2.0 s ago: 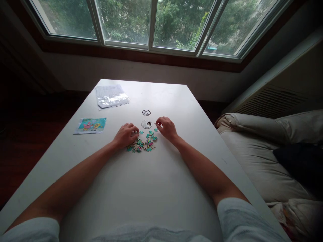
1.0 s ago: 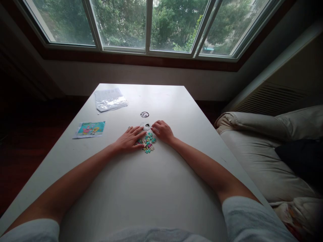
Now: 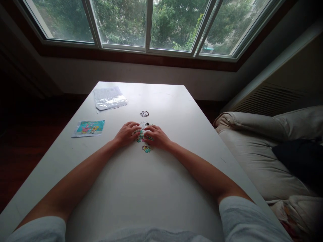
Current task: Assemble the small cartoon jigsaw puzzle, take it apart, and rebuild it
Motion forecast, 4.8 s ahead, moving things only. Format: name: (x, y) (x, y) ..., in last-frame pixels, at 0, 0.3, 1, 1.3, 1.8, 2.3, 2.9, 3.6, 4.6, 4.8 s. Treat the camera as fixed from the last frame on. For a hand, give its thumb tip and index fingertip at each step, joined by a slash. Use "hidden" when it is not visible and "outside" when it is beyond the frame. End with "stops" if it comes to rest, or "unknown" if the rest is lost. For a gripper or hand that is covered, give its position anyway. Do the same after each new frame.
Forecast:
pale multicolored jigsaw piece: hidden hidden (138, 134) (136, 134) (137, 126) stops
teal jigsaw piece: hidden hidden hidden hidden hidden hidden (148, 133) (157, 125) hidden hidden
left hand: (139, 133)/(142, 130) (138, 135)/(139, 133) (142, 137)/(143, 136) (141, 135)/(142, 137) (138, 126)/(138, 126) (134, 126)/(136, 126) (134, 133)/(135, 133) (135, 130)/(135, 131) (135, 128)/(136, 128) (139, 136)/(139, 134)
right hand: (144, 141)/(144, 137) (145, 139)/(145, 138) (160, 124)/(158, 125) (158, 126)/(157, 127) (158, 126)/(157, 127) (152, 130)/(151, 130) (147, 133)/(146, 134) (160, 123)/(161, 124) (153, 128)/(152, 129) (149, 133)/(148, 134)

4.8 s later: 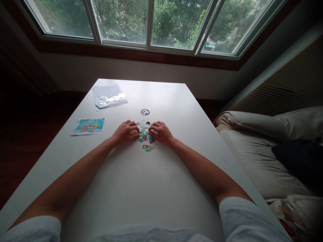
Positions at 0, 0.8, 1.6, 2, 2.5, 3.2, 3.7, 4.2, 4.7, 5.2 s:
teal jigsaw piece: hidden (151, 133) (160, 121) hidden hidden (159, 122) stops
left hand: (139, 134)/(139, 133) (139, 133)/(140, 135) (129, 124)/(131, 125) (130, 126)/(133, 127) (133, 128)/(135, 128) (135, 134)/(136, 135) (131, 129)/(134, 128) (132, 129)/(135, 129) (137, 132)/(138, 132) (138, 133)/(138, 133)
right hand: (150, 132)/(149, 132) (149, 133)/(148, 134) (162, 123)/(161, 124) (160, 126)/(160, 127) (155, 131)/(156, 134) (153, 145)/(152, 143) (156, 146)/(153, 145) (155, 145)/(154, 146) (157, 128)/(155, 129) (154, 128)/(153, 129)

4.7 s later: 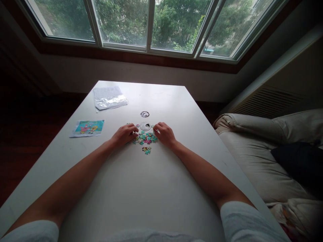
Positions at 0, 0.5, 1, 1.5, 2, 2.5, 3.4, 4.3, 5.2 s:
red and teal jigsaw piece: hidden hidden hidden hidden hidden hidden (135, 138) (122, 130) (120, 130)
left hand: (137, 134)/(137, 134) (137, 135)/(138, 135) (136, 138)/(137, 137) (136, 132)/(137, 133) (129, 128)/(131, 129) (130, 134)/(129, 135) (132, 141)/(132, 142) (124, 130)/(123, 131) (142, 140)/(144, 137)
right hand: (156, 130)/(155, 131) (154, 130)/(153, 131) (145, 143)/(144, 141) (142, 144)/(142, 144) (157, 129)/(157, 131) (160, 130)/(160, 131) (154, 133)/(154, 135) (154, 142)/(155, 141) (153, 143)/(152, 140)

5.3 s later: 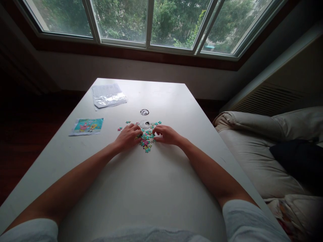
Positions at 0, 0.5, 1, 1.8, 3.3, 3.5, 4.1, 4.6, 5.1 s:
left hand: (142, 138)/(143, 136) (142, 141)/(143, 137) (143, 139)/(141, 138) (143, 139)/(142, 138) (141, 134)/(141, 134) (141, 136)/(140, 134) (137, 131)/(136, 130) (126, 124)/(125, 124) (128, 126)/(128, 126)
right hand: (155, 139)/(155, 136) (154, 141)/(153, 137) (151, 140)/(151, 141) (163, 124)/(163, 125) (152, 130)/(153, 127) (162, 123)/(163, 121) (163, 123)/(164, 122) (163, 124)/(163, 124) (162, 125)/(162, 125)

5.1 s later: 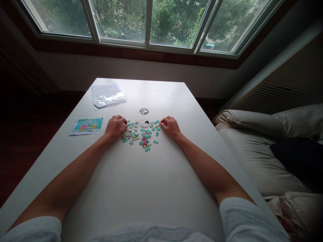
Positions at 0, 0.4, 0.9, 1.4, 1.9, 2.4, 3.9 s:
left hand: (127, 125)/(127, 125) (128, 126)/(127, 125) (136, 133)/(137, 132) (138, 135)/(141, 135) (138, 136)/(140, 134) (139, 136)/(141, 135) (141, 140)/(142, 140)
right hand: (161, 124)/(161, 124) (149, 135)/(148, 133) (146, 139)/(142, 136) (146, 140)/(145, 137) (149, 140)/(148, 136) (150, 140)/(150, 137) (154, 135)/(154, 134)

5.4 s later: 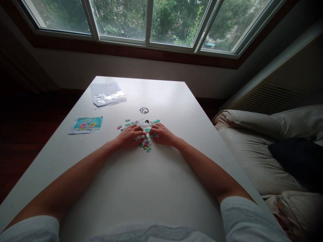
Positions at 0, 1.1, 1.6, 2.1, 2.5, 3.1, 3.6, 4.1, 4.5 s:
right hand: (154, 138)/(151, 136) (153, 132)/(152, 132) (153, 133)/(152, 132) (151, 136)/(151, 136) (148, 143)/(147, 142) (149, 143)/(150, 143) (153, 140)/(153, 140) (148, 144)/(148, 143) (148, 143)/(148, 143)

